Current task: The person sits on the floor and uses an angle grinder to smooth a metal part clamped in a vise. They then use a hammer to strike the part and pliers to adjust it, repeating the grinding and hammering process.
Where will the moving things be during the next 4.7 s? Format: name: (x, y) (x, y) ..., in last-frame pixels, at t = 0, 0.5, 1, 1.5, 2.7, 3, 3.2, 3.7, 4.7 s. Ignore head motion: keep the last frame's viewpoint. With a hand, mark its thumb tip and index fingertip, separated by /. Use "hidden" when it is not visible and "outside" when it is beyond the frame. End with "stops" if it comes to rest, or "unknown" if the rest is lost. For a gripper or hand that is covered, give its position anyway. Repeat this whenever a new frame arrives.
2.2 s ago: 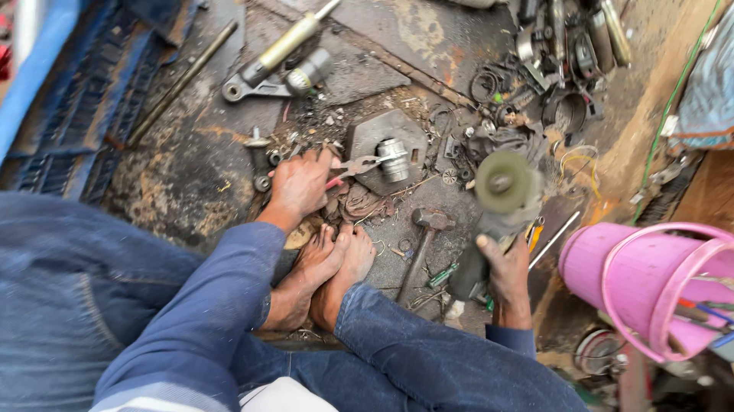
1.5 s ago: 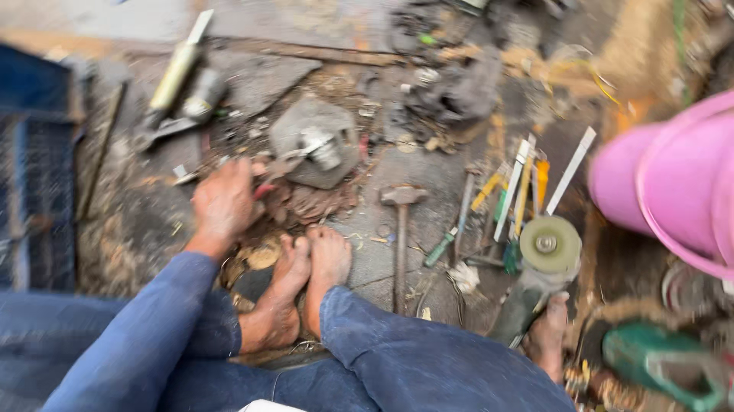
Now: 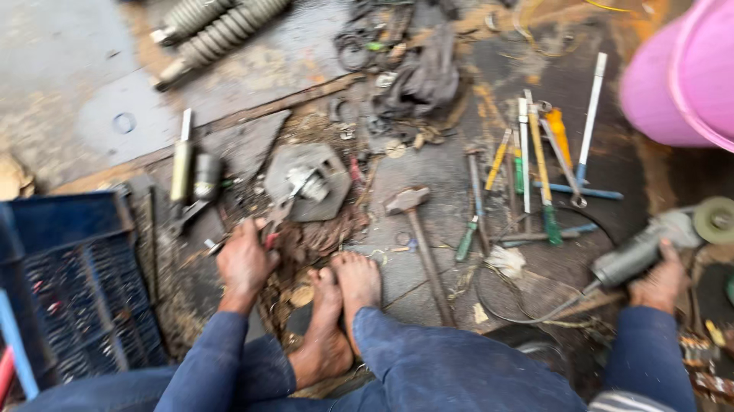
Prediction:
angle grinder: (654, 244) (613, 266) stops
red-handled pliers: (276, 220) (281, 220) (284, 220) (286, 224) (247, 265) stops
steel chisel: (477, 197) (477, 197) (477, 197) (477, 197) (474, 195) (300, 244) (255, 231) (256, 244) (258, 254)
silver cylindrical metal part with stem: (309, 183) (307, 185) (305, 192) (301, 199) stops
left hand: (274, 247)/(256, 230) (282, 242)/(258, 236) (290, 236)/(260, 233) (290, 239)/(263, 234) (307, 252)/(287, 235) (312, 242)/(306, 234) (270, 233)/(265, 229) (282, 228)/(275, 231) (283, 237)/(274, 244)
right hand: (662, 231)/(670, 231) (610, 240)/(633, 237) (420, 246)/(430, 229) (415, 250)/(429, 232) (469, 213)/(474, 211) (326, 262)/(328, 244) (358, 241)/(362, 224) (394, 238)/(400, 225) (397, 240)/(404, 226)

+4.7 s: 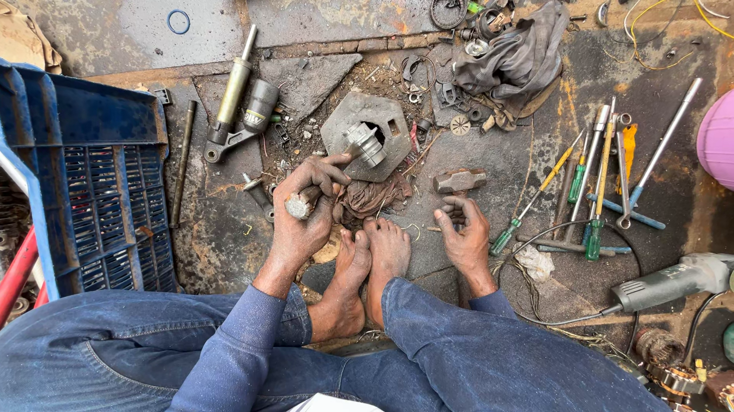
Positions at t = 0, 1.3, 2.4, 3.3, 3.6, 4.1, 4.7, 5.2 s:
hammer: (460, 197) (474, 211) (434, 216) (439, 211) (458, 168) (318, 162) (412, 142) (363, 165)
steel chisel: (306, 200) (362, 149) (300, 135) (320, 139) (338, 142) (340, 151) (347, 146) (368, 145)
left hand: (334, 187)/(327, 193) (364, 161)/(374, 144) (335, 122)/(335, 146) (357, 122)/(355, 145) (381, 119)/(361, 142) (387, 148)/(375, 134) (384, 143)/(378, 131) (408, 143)/(401, 123)
right hand: (435, 212)/(444, 200) (460, 230)/(468, 223) (438, 241)/(449, 231) (447, 242)/(458, 230) (513, 207)/(519, 194) (430, 182)/(471, 178) (492, 169)/(517, 161) (447, 206)/(476, 183)

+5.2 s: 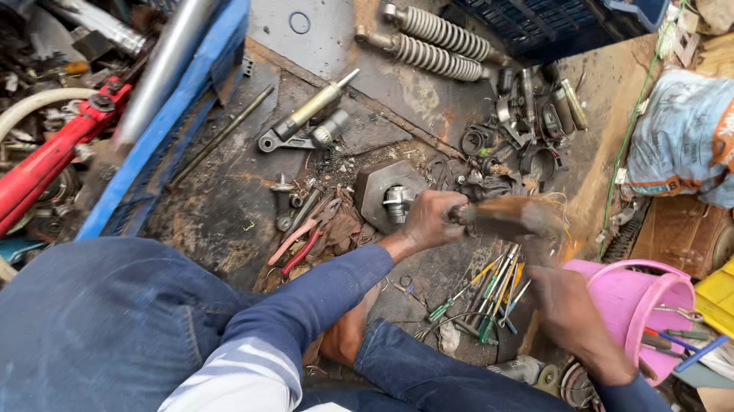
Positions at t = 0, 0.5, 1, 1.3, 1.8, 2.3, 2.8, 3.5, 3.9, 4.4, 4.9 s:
hammer: (525, 235) (537, 233) (675, 264) (616, 241) (578, 247) (549, 253) (517, 269) (503, 305) (622, 321) stops
steel chisel: (450, 213) (438, 207) (412, 171) (417, 179) (449, 213) (437, 214) (380, 179) (314, 174) (338, 202) (361, 209) (365, 222)
left hand: (464, 223)/(467, 209) (456, 219)/(452, 205) (431, 179)/(421, 176) (439, 184)/(424, 195) (458, 218)/(451, 217) (451, 217)/(451, 212) (393, 168)/(382, 181) (353, 176)/(310, 199) (362, 210)/(330, 222) (392, 220)/(354, 233) (395, 231)/(365, 244)
right hand: (540, 278)/(533, 271) (527, 281)/(529, 273) (703, 315)/(633, 312) (641, 290)/(589, 291) (558, 274)/(549, 269) (524, 273)/(534, 277) (478, 280)/(476, 282) (419, 309)/(436, 316) (396, 247)/(406, 235) (397, 272)/(396, 267) (427, 249)/(431, 240)

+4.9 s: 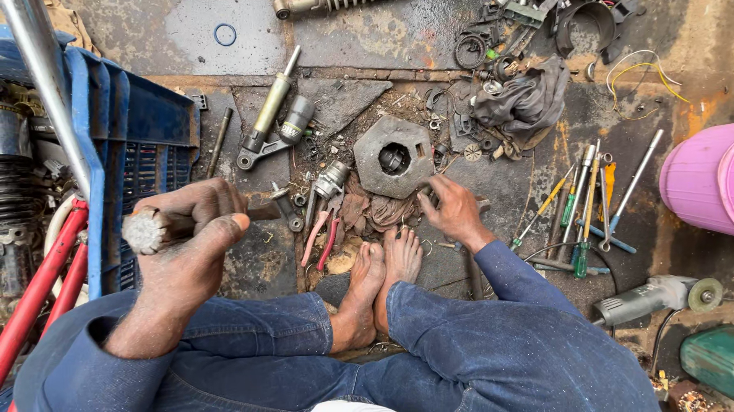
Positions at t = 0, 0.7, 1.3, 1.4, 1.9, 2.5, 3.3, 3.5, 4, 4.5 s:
steel chisel: (195, 224) (199, 236) (186, 247) (186, 248) (203, 244) (201, 243) (207, 238) (202, 246) (180, 253) (193, 249)
short silver metal cap piece: (393, 159) (393, 157) (391, 164) (391, 164) (391, 164) (387, 163) (393, 160) (410, 155) (411, 93) (411, 93)
left hand: (245, 219)/(209, 244) (257, 229)/(210, 254) (247, 243)/(198, 270) (246, 244)/(195, 271) (256, 244)/(207, 268) (261, 242)/(209, 265) (265, 238)/(214, 263) (267, 241)/(209, 264) (243, 245)/(191, 277) (254, 245)/(208, 273)
right hand: (420, 197)/(424, 184) (389, 171)/(392, 169) (464, 127)/(467, 119) (504, 122)/(519, 123) (417, 175)/(414, 170) (403, 168)/(403, 168) (398, 166)/(403, 161) (423, 153)/(447, 105) (429, 205)/(438, 186) (386, 192)/(378, 176)

